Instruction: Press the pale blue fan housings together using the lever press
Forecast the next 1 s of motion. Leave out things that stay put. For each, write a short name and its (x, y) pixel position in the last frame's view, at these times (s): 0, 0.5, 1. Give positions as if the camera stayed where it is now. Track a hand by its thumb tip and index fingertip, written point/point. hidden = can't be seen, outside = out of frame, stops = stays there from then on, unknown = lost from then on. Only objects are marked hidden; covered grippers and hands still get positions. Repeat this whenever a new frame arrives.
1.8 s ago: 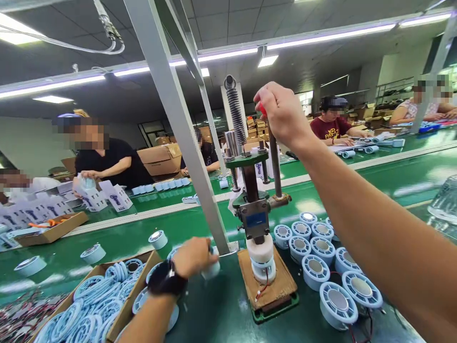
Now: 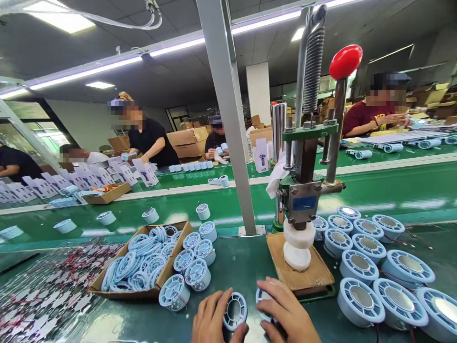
pale blue fan housing: (266, 301) (269, 310) (263, 275)
pale blue fan grille cover: hidden (268, 306) (263, 268)
right hand: (268, 315)/(254, 302) (281, 327)/(276, 276) (318, 240)/(304, 202)

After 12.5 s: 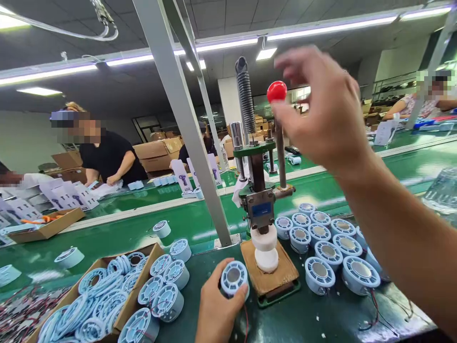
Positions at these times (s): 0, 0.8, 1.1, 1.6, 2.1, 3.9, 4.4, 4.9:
press lever with red knob: (279, 138) (293, 140) (286, 142) (279, 144) (279, 145) (283, 136) stops
pale blue fan housing: (234, 282) (267, 254) (268, 263) (315, 301) stops
pale blue fan grille cover: (233, 276) hidden hidden hidden hidden (315, 296) stops
pale blue fan housing: (161, 229) (161, 229) (161, 229) (188, 222) (206, 217) (241, 338) (235, 323) (233, 315)
pale blue fan grille cover: hidden hidden hidden hidden hidden (207, 337) (222, 328) (243, 331)
left hand: (242, 285)/(235, 263) (276, 266)/(258, 230) (264, 282)/(254, 250) (196, 214)/(193, 210) (207, 223)/(203, 220) outside/(200, 307) (226, 334)/(207, 293) outside/(238, 286)
right hand: (271, 112)/(265, 84) (291, 81)/(273, 87) unknown

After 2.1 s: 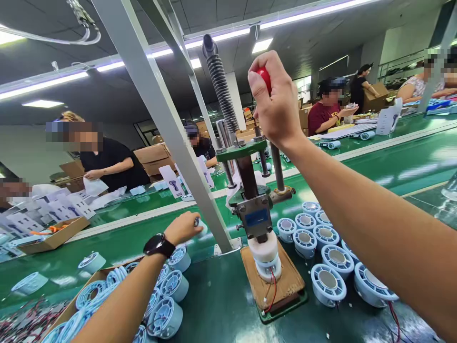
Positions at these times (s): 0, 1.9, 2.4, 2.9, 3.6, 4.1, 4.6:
press lever with red knob: (273, 143) (277, 133) stops
pale blue fan housing: (199, 227) outside outside outside outside outside hidden
left hand: (205, 229)/(200, 226) outside/(200, 321) outside/(205, 308) outside/(236, 304) outside/(243, 324) outside/(244, 323) unknown
right hand: (254, 72)/(248, 77) outside outside/(245, 324) outside/(249, 310) outside/(247, 322) outside/(246, 320) (272, 263)/(245, 218)

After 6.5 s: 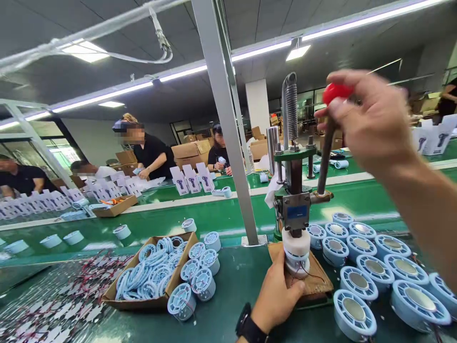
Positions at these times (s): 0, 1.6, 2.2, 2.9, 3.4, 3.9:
pale blue fan housing: (296, 260) hidden (390, 301) (372, 299) stops
pale blue fan grille cover: hidden hidden (392, 296) (373, 292) stops
pale blue fan housing: (189, 226) (243, 263) (256, 304) (264, 332) (256, 329) (259, 319)
left hand: (298, 285)/(293, 248) (243, 273)/(246, 267) (252, 314)/(250, 274) (256, 331)/(266, 322) (160, 256)/(157, 250) (184, 278)/(187, 265)

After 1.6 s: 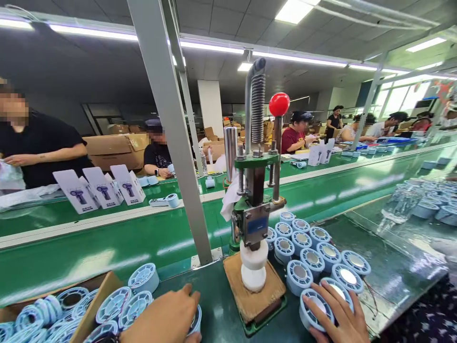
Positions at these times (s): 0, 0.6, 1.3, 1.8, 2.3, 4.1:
pale blue fan housing: hidden (333, 299) (327, 308) stops
pale blue fan grille cover: hidden (335, 293) (328, 302) stops
pale blue fan housing: (193, 319) outside outside outside outside (221, 341)
pale blue fan grille cover: hidden hidden hidden hidden outside (219, 337)
left hand: (193, 326)/(197, 311) outside/(203, 319) outside outside outside (227, 340)/(215, 301)

